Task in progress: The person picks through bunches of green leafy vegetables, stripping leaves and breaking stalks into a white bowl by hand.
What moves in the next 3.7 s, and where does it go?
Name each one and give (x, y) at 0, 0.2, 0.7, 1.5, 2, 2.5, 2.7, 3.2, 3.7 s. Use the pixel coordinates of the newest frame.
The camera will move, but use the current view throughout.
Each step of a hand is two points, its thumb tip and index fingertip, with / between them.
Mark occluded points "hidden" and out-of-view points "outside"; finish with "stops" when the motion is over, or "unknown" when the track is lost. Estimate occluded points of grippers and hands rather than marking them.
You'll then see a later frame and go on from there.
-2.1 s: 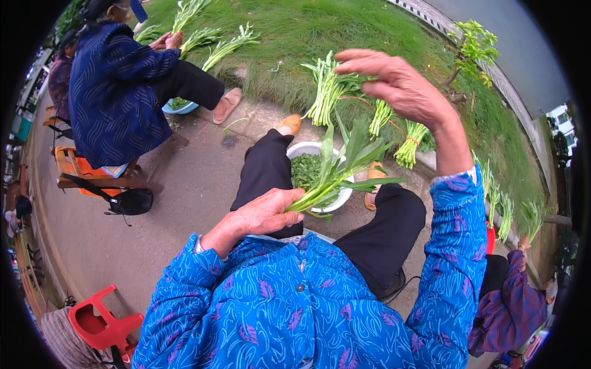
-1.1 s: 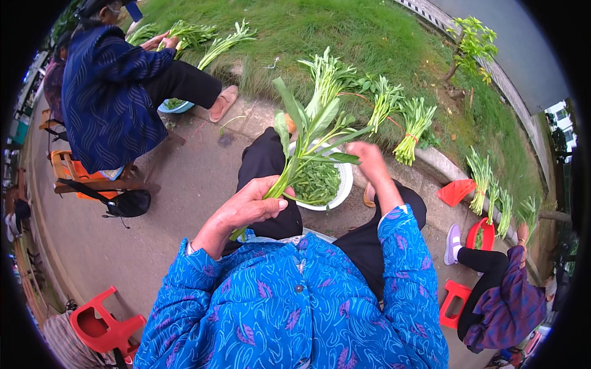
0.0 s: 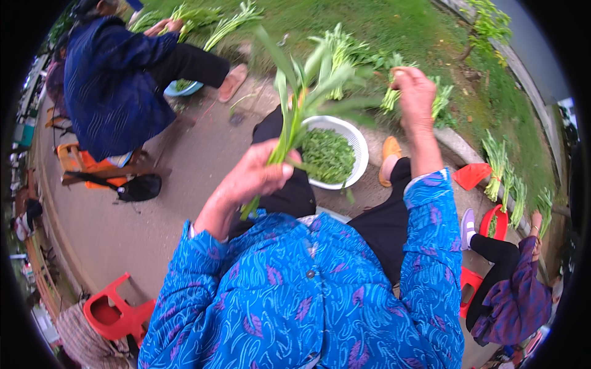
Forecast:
bunch of leafy green stalks: (290, 129) (228, 97) (219, 110) (275, 140) (295, 147) (274, 167) (277, 155) (267, 141) (262, 135)
left hand: (290, 165)/(293, 157) (246, 109)/(248, 104) (219, 93)/(228, 93) (293, 143)/(292, 134) (300, 159)/(316, 153) (288, 177)/(305, 175) (288, 164)/(305, 164) (277, 142)/(293, 147) (269, 130)/(289, 134)
right hand: (393, 74)/(387, 75) (368, 116)/(364, 114) (330, 148)/(328, 144) (312, 196)/(302, 197) (317, 207)/(311, 207) (310, 219)/(312, 213) (309, 211)/(305, 209) (309, 199)/(301, 204) (316, 185)/(304, 191)

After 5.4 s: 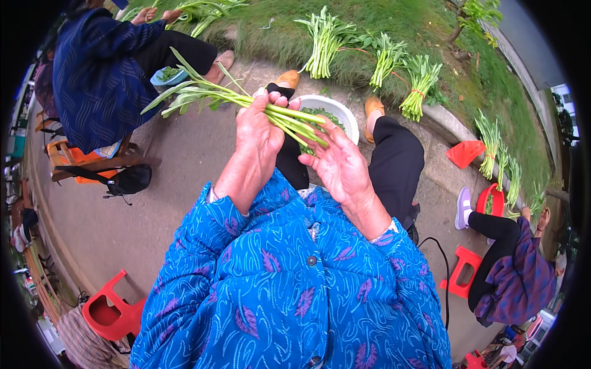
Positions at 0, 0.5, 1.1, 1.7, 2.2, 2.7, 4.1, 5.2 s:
bunch of leafy green stalks: (245, 101) (239, 98) (240, 99) (238, 101) (215, 100) (220, 104) (215, 97) (224, 96)
left hand: (261, 90)/(267, 94) (261, 89)/(265, 94) (264, 91)/(270, 94) (259, 91)/(267, 95) (229, 87)/(238, 88) (225, 91)/(237, 90) (222, 84)/(234, 85) (244, 84)/(254, 92)
right hand: (340, 126)/(317, 117) (327, 146)/(328, 134) (320, 147)/(324, 143) (318, 144)/(322, 142) (340, 120)/(339, 120) (321, 124)/(314, 114) (331, 124)/(331, 124) (316, 122)/(318, 122)

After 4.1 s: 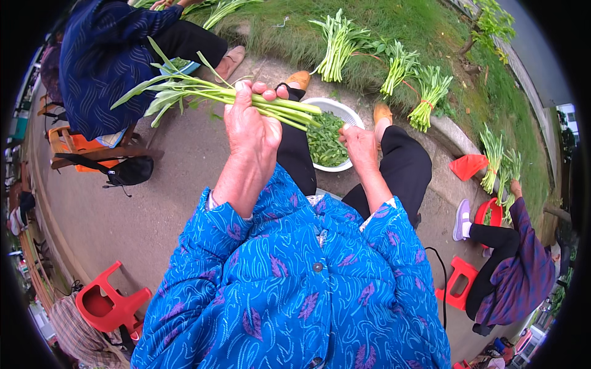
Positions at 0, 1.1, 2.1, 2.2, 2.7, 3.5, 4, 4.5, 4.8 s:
bunch of leafy green stalks: (226, 96) (236, 95) (229, 98) (230, 98) (236, 96) (237, 96) (251, 82) (264, 77) (270, 74)
left hand: (235, 83)/(247, 85) (258, 84)/(268, 94) (239, 84)/(252, 85) unknown
right hand: (340, 130)/(340, 130) (329, 129)/(331, 129) (326, 137)/(322, 130) (315, 139)/(308, 132) (317, 134)/(310, 135) (319, 139)/(322, 140) (345, 137)/(348, 144) (332, 124)/(316, 132) (317, 141)/(312, 158)

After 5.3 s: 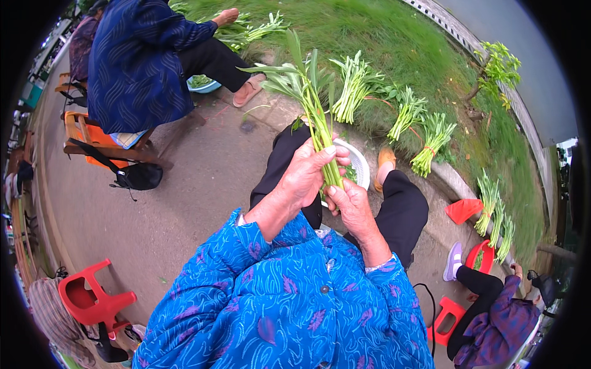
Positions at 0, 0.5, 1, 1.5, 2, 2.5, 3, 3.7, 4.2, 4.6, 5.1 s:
bunch of leafy green stalks: (317, 120) (315, 125) (310, 119) (316, 127) (319, 134) (332, 180) (339, 204) (333, 198) (330, 190) (323, 193) (318, 174)
left hand: (331, 147)/(336, 137) (321, 142)/(326, 140) (310, 141)/(317, 145) (308, 149)/(316, 157) (306, 162)/(310, 170) (298, 201)/(294, 203) (299, 217)/(295, 213) (294, 214)/(289, 211) (291, 209)/(285, 207) (283, 208)/(278, 205) (283, 191)/(279, 194)
right hand: (331, 187)/(326, 193) (319, 196)/(320, 199) (354, 181)/(355, 174) (390, 148)/(395, 127) (380, 139)/(373, 141) (382, 148)/(386, 139) (365, 148)/(347, 135) (383, 137)/(369, 141) (384, 141)/(384, 144) (385, 145)/(382, 122) (392, 120)/(388, 121)

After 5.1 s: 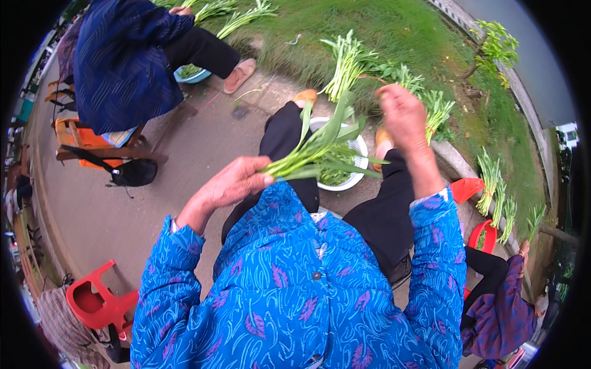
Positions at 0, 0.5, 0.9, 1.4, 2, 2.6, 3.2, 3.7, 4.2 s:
bunch of leafy green stalks: (309, 157) (243, 94) (256, 95) (269, 105) (281, 101) (324, 115) (344, 126) (406, 104) (417, 98)
left hand: (273, 176)/(270, 180) (240, 94)/(251, 92) (250, 89)/(263, 90) (287, 99)/(284, 106) (298, 103)/(295, 108) (336, 130)/(337, 131) (351, 132)/(350, 135) (369, 113)/(364, 119) (365, 114)/(363, 116)
right hand: (386, 97)/(383, 98) (362, 150)/(360, 147) (337, 137)/(316, 133) (351, 132)/(318, 130) (351, 129)/(324, 127) (337, 171)/(340, 169) (350, 160)/(340, 158) (409, 125)/(402, 125) (415, 105)/(412, 107)

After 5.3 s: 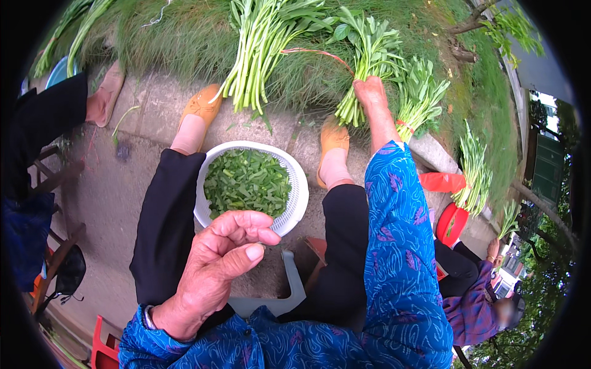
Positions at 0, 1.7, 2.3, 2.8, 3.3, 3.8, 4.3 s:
right hand: (357, 82)/(360, 86) (327, 135)/(323, 122) (337, 141)/(332, 134) (335, 143)/(332, 137) (378, 85)/(375, 84) (386, 108)/(390, 100) (403, 93)/(404, 93)

